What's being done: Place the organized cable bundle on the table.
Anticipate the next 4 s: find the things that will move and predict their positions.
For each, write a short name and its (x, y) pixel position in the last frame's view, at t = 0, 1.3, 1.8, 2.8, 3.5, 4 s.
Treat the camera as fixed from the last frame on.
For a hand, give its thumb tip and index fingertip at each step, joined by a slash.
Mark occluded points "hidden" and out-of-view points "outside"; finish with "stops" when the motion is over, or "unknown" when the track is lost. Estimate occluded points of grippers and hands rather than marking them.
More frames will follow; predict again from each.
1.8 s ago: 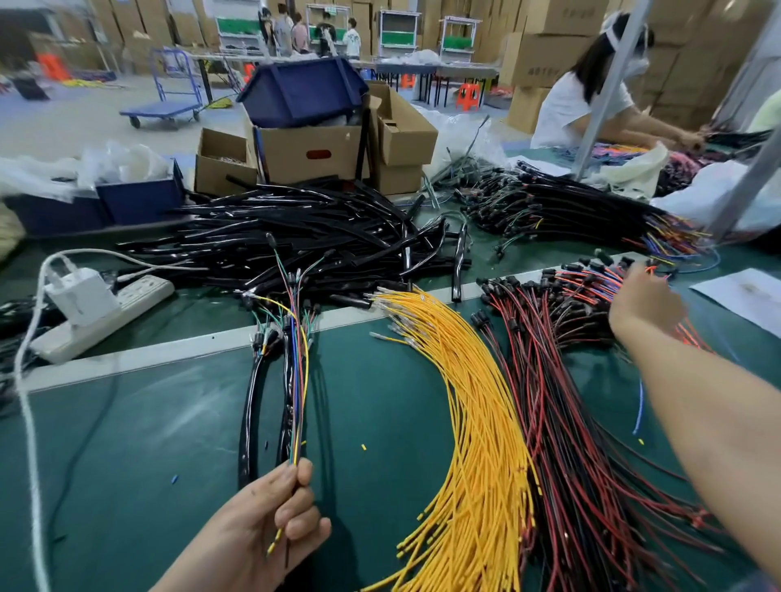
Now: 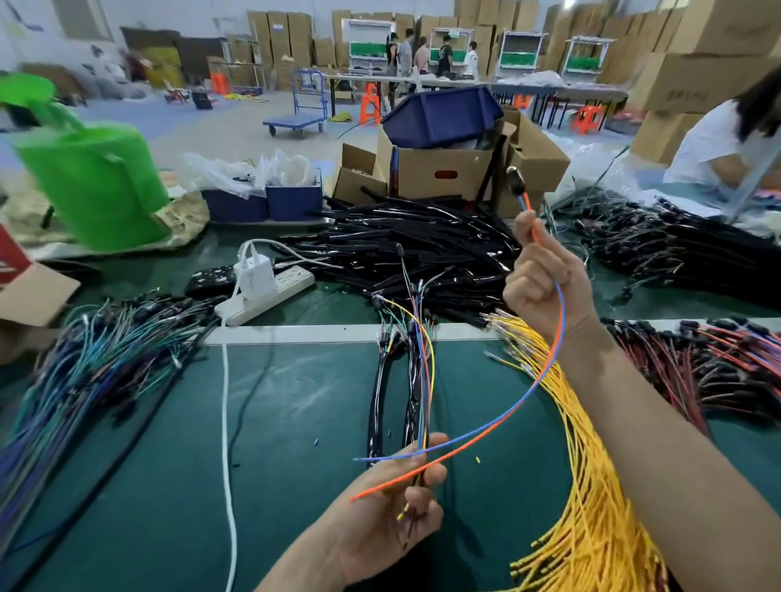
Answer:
multicolored wire bundle: (423, 397) (432, 454) (441, 418) (457, 409) (465, 410) (470, 409)
orange and blue wire pair: (525, 397) (496, 381) (509, 402) (521, 405) (526, 407) (529, 406)
left hand: (428, 462)/(448, 444) (419, 458)/(432, 483) (379, 404)/(386, 405) (372, 374)/(370, 357) (401, 379)/(403, 355) (404, 377)/(407, 360)
right hand: (499, 240)/(474, 237) (368, 386)/(366, 342) (396, 418)/(379, 387) (421, 400)/(415, 374) (430, 393)/(421, 367) (429, 395)/(419, 374)

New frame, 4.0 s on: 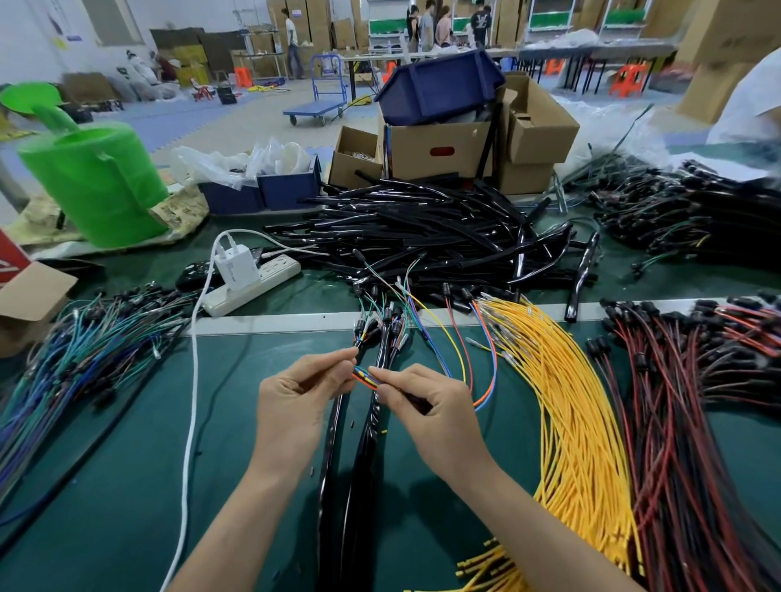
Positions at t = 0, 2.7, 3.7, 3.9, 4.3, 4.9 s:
multicolored wire bundle: (421, 400) (442, 374) (429, 409) stops
black cable sleeve: hidden (276, 332) (230, 473) (229, 479) (227, 490) (227, 495)
orange and blue wire pair: (484, 398) (494, 393) (458, 376) (469, 375) (466, 373) (463, 366)
left hand: (350, 367)/(354, 350) (316, 301)/(334, 315) (363, 420)/(381, 411) (366, 432)/(387, 418) (365, 437)/(386, 429) (368, 438)/(386, 441)
right hand: (380, 386)/(371, 364) (389, 377)/(393, 380) (393, 415)/(369, 407) (391, 421)/(370, 417) (384, 421)/(375, 419) (387, 425)/(385, 421)

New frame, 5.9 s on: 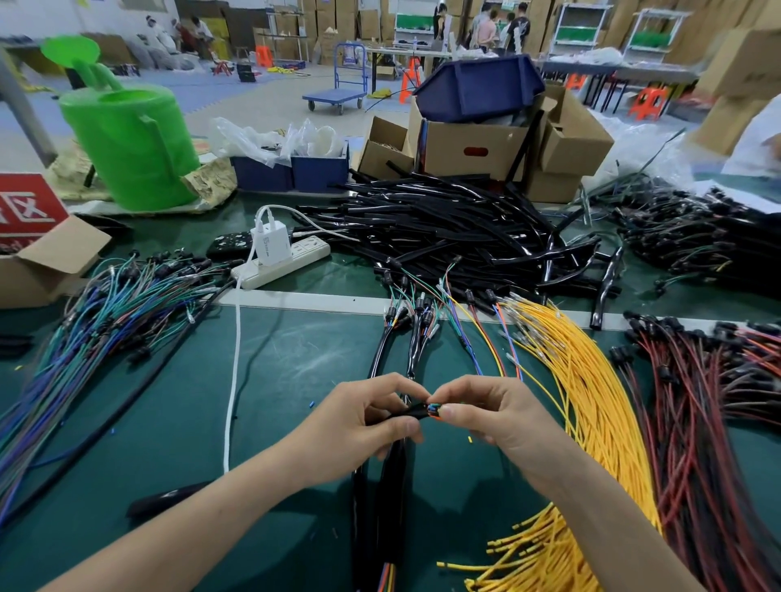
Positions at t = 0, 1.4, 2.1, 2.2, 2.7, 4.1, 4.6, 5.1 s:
multicolored wire bundle: (486, 400) (486, 414) (468, 418) (451, 403) (395, 360) (400, 319) (398, 322) (387, 352)
black cable sleeve: (281, 461) (280, 473) (268, 468) (272, 452) (199, 440) (204, 414) (217, 425) (253, 446)
orange and blue wire pair: (516, 364) (529, 375) (514, 393) (512, 366) hidden hidden hidden hidden
left hand: (416, 423)/(429, 406) (420, 438)/(439, 443) (422, 427)/(424, 450) (407, 405)/(408, 425) (366, 367)/(351, 384) (362, 330)/(344, 367) (358, 333)/(351, 374) (367, 355)/(379, 401)
right hand: (435, 414)/(427, 407) (431, 427)/(427, 418) (443, 435)/(399, 396) (446, 414)/(429, 404) (360, 360)/(377, 346) (403, 312)/(427, 313) (380, 349)/(367, 309) (390, 343)/(386, 340)

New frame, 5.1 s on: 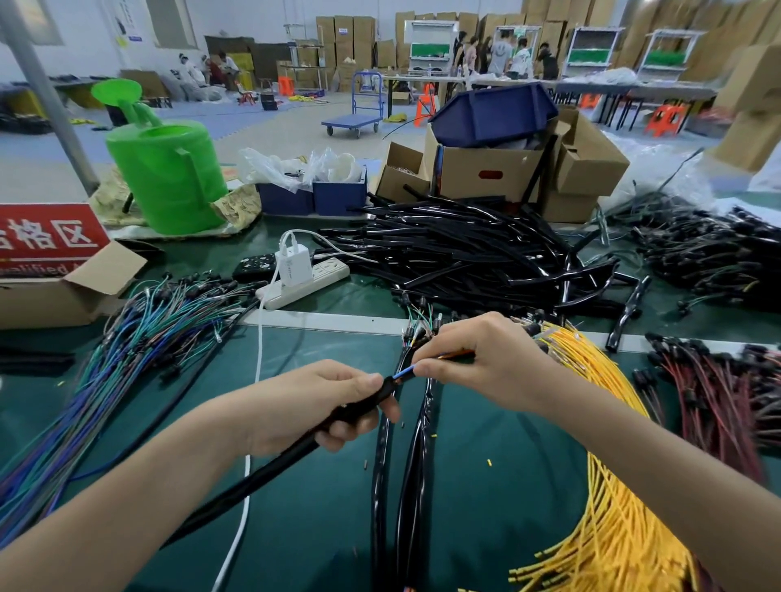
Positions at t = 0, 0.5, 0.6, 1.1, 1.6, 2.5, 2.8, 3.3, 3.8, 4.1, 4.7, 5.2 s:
multicolored wire bundle: (406, 372) (422, 398) (418, 415) (430, 397) (413, 438) (436, 414) (452, 393) (425, 418) (411, 443) stops
black cable sleeve: (278, 464) (307, 477) (310, 484) (295, 471) (301, 489) (406, 437) (432, 422) (422, 434) (410, 445) stops
multicolored wire bundle: hidden hidden hidden hidden hidden hidden hidden hidden hidden hidden (159, 322) outside
left hand: (388, 376)/(399, 421) (420, 395)/(434, 431) (428, 401)/(432, 440) (408, 391)/(403, 433) (429, 428)/(422, 448) unknown
right hand: (410, 365)/(406, 361) (419, 369)/(372, 343) (428, 391)/(363, 320) (439, 393)/(445, 383) (432, 480)/(414, 404) (427, 361)/(466, 376) (451, 302)/(466, 331) (434, 361)/(413, 335) (347, 377)/(369, 345) (345, 377)/(369, 345) (347, 377)/(366, 348) (353, 378)/(370, 355)

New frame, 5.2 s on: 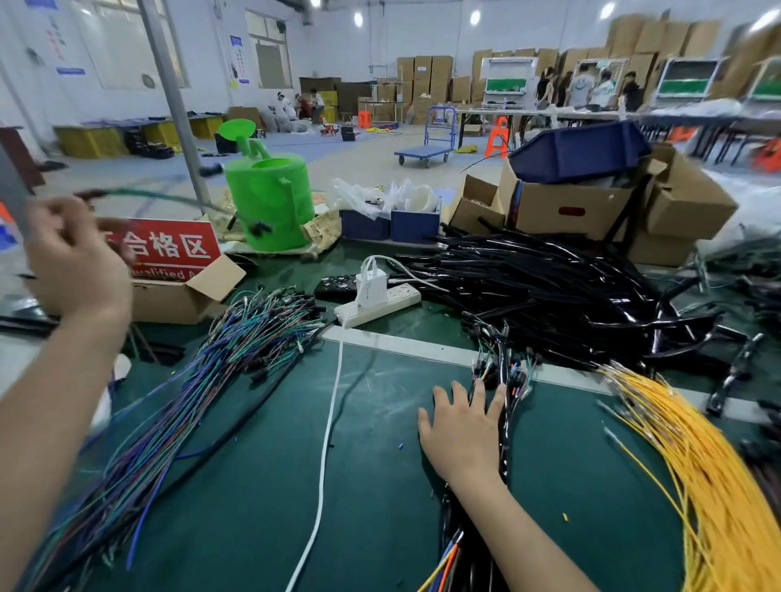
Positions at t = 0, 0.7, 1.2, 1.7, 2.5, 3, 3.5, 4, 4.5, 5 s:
multicolored wire bundle: (165, 198) (437, 392) (450, 419) (518, 434) (505, 448) (517, 448) (517, 441) (514, 444) (514, 448) (516, 458)
yellow wire: hidden hidden hidden (669, 454) (558, 424) (548, 393) (529, 434) (527, 437) (526, 440) (527, 450)
red and black wire pair: hidden hidden hidden hidden hidden hidden hidden hidden outside (740, 249)
left hand: (68, 193)/(96, 214) (372, 436)/(395, 446) (368, 501)/(375, 531) (526, 525)/(530, 545) (528, 534)/(536, 532) (525, 538)/(539, 558) (516, 523)/(528, 537) (510, 525)/(528, 545) (519, 538)/(533, 560) (534, 554)/(546, 577)
right hand: (423, 404)/(439, 384) (491, 348)/(483, 353) (517, 288)/(507, 309) (654, 474)/(677, 468) (526, 321)/(525, 335) (559, 343)/(549, 336) (761, 493)/outside outside (773, 396)/outside outside

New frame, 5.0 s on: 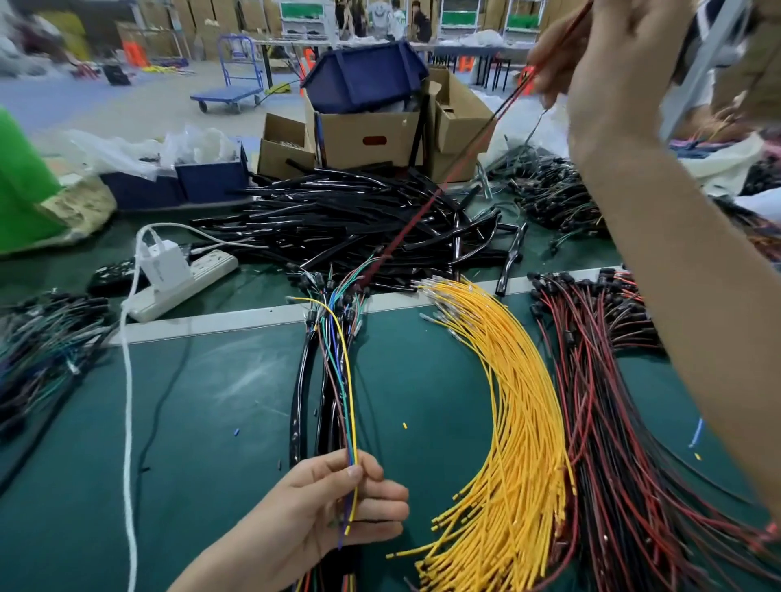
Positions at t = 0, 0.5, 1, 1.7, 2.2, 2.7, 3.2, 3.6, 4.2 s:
multicolored wire bundle: (342, 397) (342, 400) (345, 398) (345, 385) (344, 386) (341, 386) (333, 385) (340, 390) (366, 399)
yellow wire: (350, 385) (351, 387) (355, 386) (354, 380) (354, 376) (348, 375) (341, 372) (351, 370) (404, 359)
red and black wire pair: (470, 146) (362, 393) (380, 381) (374, 370) (375, 367) (372, 365) (389, 366) (403, 367) (426, 369)
orange and blue wire pair: hidden hidden hidden (749, 341) (750, 398) (566, 159) (363, 372) (376, 387) (443, 397)
left hand: (372, 474)/(384, 489) (371, 475)/(398, 468) (366, 483)/(395, 470) (365, 464)/(376, 458) (356, 464)/(400, 450) (362, 457)/(383, 453) (356, 484)/(382, 459) (359, 451)/(380, 464) (272, 388)/(279, 372)
right hand: outside/(558, 33) (345, 282)/(347, 294) (369, 256)/(363, 268) (683, 321)/(686, 312) (735, 298)/(732, 290) (682, 47)/(661, 67) (366, 302)/(362, 315) (397, 294)/(418, 327) (312, 400)/(299, 378)

